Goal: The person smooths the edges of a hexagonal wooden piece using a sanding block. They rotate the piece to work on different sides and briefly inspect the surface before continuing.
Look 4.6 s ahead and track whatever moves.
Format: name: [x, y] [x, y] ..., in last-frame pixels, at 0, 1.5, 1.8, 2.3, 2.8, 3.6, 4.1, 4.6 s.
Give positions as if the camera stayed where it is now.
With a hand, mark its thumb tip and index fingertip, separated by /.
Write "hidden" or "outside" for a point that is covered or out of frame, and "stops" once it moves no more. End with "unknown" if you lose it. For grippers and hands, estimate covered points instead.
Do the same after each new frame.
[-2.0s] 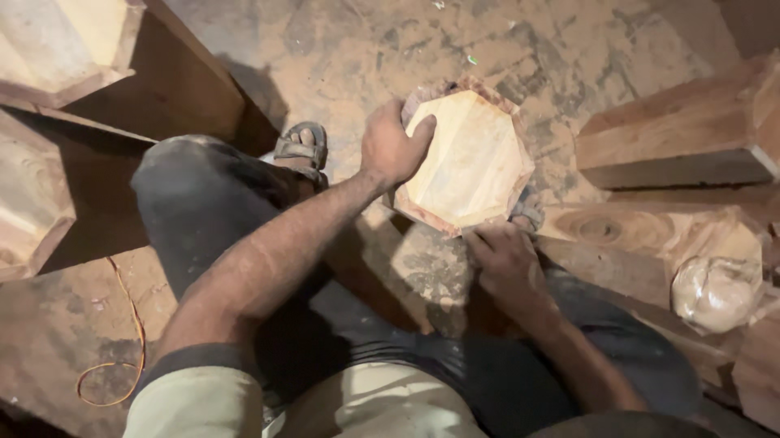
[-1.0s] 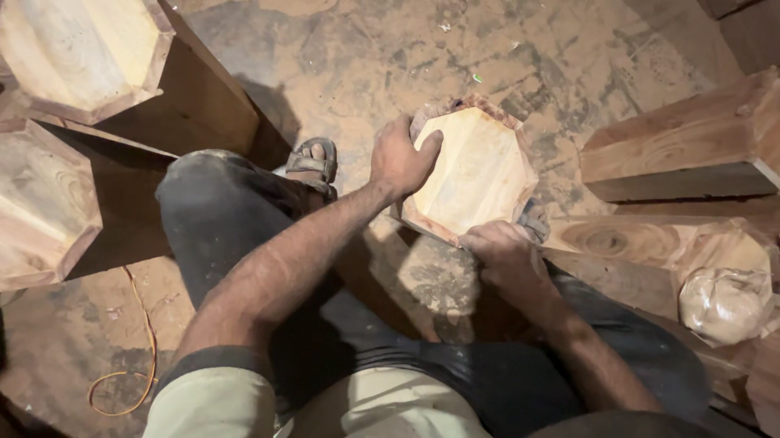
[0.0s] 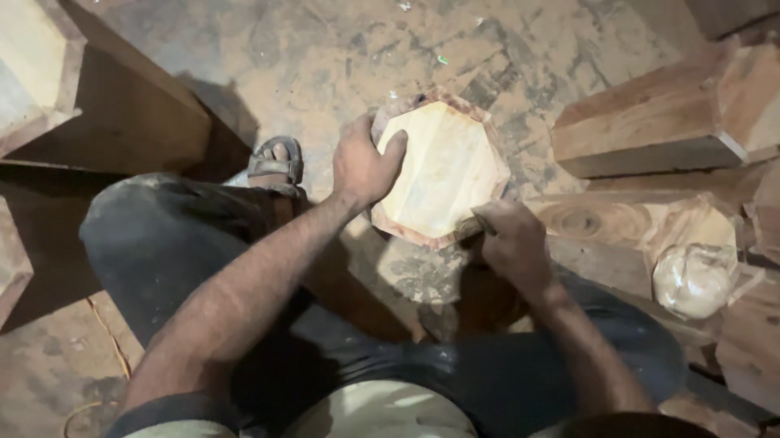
octagonal wooden column: [440, 169] [440, 167] [441, 166] [440, 167] [439, 167] [428, 170] [418, 172] [405, 164]
small metal putty scraper: [484, 221] [483, 236] [495, 229] [476, 236] [494, 229] [520, 211] [508, 212] [505, 215]
left hand: [401, 137]/[372, 115] [402, 135]/[376, 114] [403, 134]/[374, 110] [402, 134]/[371, 111] [401, 135]/[372, 111] [392, 138]/[363, 115] [381, 136]/[358, 115] [388, 122]/[369, 91]
right hand: [490, 223]/[477, 207] [475, 242]/[483, 233] [483, 230]/[491, 217] [473, 234]/[480, 222] [483, 234]/[487, 230] [515, 211]/[518, 199] [505, 213]/[502, 197] [500, 217]/[499, 199]

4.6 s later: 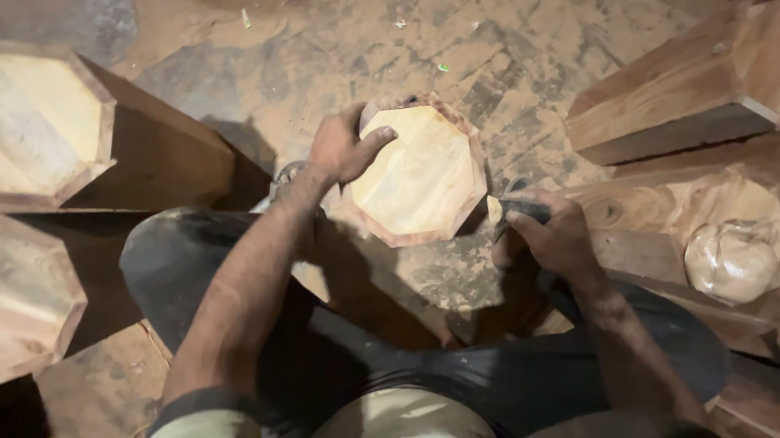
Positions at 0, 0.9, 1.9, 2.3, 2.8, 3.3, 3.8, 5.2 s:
octagonal wooden column: [413, 172] [423, 176] [431, 165] [435, 166] [427, 171] [416, 174] [418, 171] [428, 170]
small metal putty scraper: [518, 211] [465, 235] [435, 243] [427, 241] [426, 227] [512, 205] [438, 242] [487, 233]
left hand: [391, 134]/[372, 108] [415, 124]/[396, 106] [423, 118]/[399, 100] [426, 120]/[401, 106] [417, 118]/[394, 101] [398, 124]/[371, 102] [373, 135]/[339, 125] [397, 127]/[373, 121]
right hand: [513, 213]/[510, 196] [488, 227]/[467, 214] [446, 255]/[426, 238] [437, 262]/[419, 235] [444, 241]/[425, 233] [511, 206]/[497, 198] [459, 257]/[439, 239] [483, 236]/[485, 223]

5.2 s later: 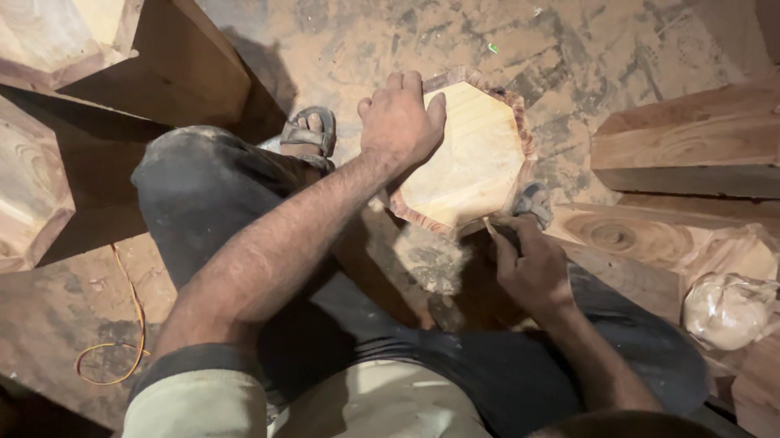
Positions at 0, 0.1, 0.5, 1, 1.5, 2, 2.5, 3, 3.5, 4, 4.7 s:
octagonal wooden column: [458, 153] [459, 152] [464, 150] [466, 150] [465, 151] [468, 151] [458, 155] [442, 161] [440, 165] [443, 164] [438, 170]
small metal putty scraper: [502, 232] [498, 234] [482, 227] [489, 239] [482, 240] [513, 234] [471, 237] [532, 203] [533, 211] [517, 211] [504, 220]
left hand: [441, 100]/[415, 86] [440, 101]/[415, 89] [448, 100]/[422, 84] [452, 98]/[427, 83] [449, 98]/[425, 84] [454, 98]/[429, 84] [441, 101]/[416, 88] [422, 101]/[399, 90] [418, 109]/[395, 95] [421, 112]/[397, 98] [416, 117]/[394, 105]
right hand: [498, 234]/[502, 221] [495, 237]/[501, 225] [477, 262]/[468, 236] [493, 252]/[478, 228] [491, 255]/[471, 226] [506, 245]/[497, 219] [466, 245]/[463, 234] [534, 203]/[531, 185] [529, 216]/[530, 200] [524, 222]/[520, 205] [517, 239]/[504, 224]

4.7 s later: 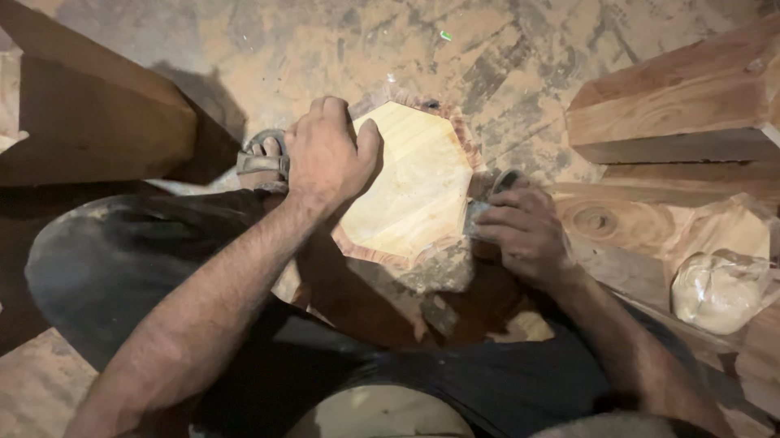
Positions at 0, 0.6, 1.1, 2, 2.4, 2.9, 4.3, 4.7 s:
small metal putty scraper: [478, 220] [475, 195] [499, 192] [482, 226] [497, 197] [482, 226] [470, 241] [501, 183]
left hand: [367, 129]/[344, 118] [360, 128]/[337, 114] [366, 127]/[341, 116] [381, 122]/[354, 106] stops
right hand: [494, 238]/[478, 224] [497, 225]/[482, 205] [515, 191]/[505, 177] [495, 232]/[475, 220] [505, 187]/[503, 176] [492, 227]/[479, 211] [487, 235]/[460, 219] [506, 177]/[498, 165]

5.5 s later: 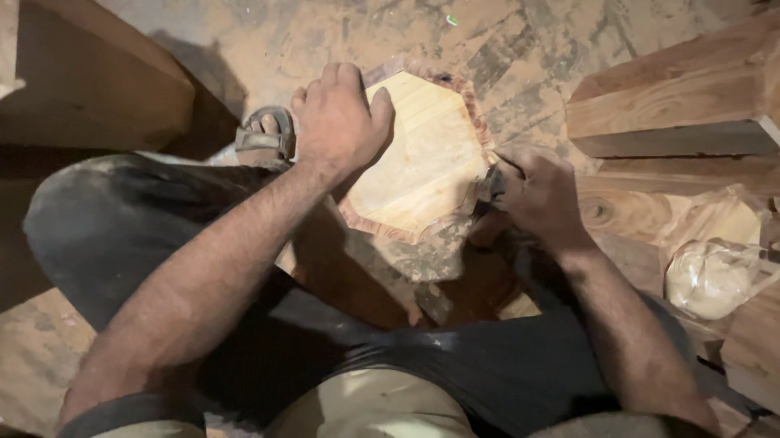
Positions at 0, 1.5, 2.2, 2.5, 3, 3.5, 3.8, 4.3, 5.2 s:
octagonal wooden column: [411, 152] [413, 161] [421, 137] [423, 140] [422, 140] [429, 135] [430, 136] [430, 136] [417, 147]
small metal putty scraper: [501, 170] [492, 222] [486, 209] [474, 208] [470, 208] [435, 230] [443, 228] [438, 235] [479, 196]
left hand: [382, 97]/[355, 80] [376, 101]/[357, 91] [417, 69]/[384, 66] [419, 71]/[386, 60] [418, 72]/[385, 57] [425, 70]/[391, 55] [429, 67]/[394, 56] [428, 71]/[393, 61] [413, 80]/[380, 72]
right hand: [502, 164]/[499, 145] [489, 226]/[475, 198] [516, 233]/[487, 203] [488, 213]/[472, 204] [490, 219]/[470, 205] [444, 242]/[437, 226] [461, 241]/[440, 221] [452, 248]/[431, 231] [491, 226]/[478, 203]

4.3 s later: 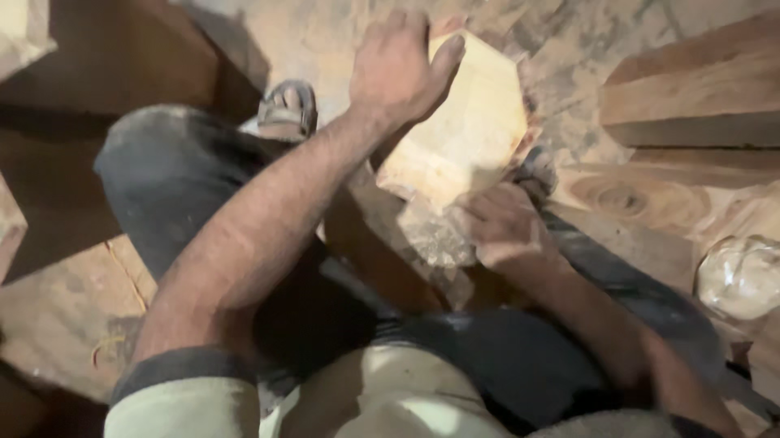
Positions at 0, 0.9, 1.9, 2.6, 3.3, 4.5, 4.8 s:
octagonal wooden column: [456, 116] [442, 127] [437, 132] [440, 130] [447, 124] stops
small metal putty scraper: [459, 219] [504, 181] [503, 152] [519, 168] [492, 210] [531, 165] [518, 165]
left hand: [458, 46]/[422, 34] [442, 56]/[408, 46] [427, 62]/[398, 49] [436, 62]/[404, 49] [448, 57]/[413, 42] stops
right hand: [473, 232]/[452, 214] [514, 212]/[502, 188] [508, 172]/[504, 156] [533, 184]/[528, 159] [500, 210]/[485, 195] [545, 178]/[537, 160] [495, 211]/[518, 169]

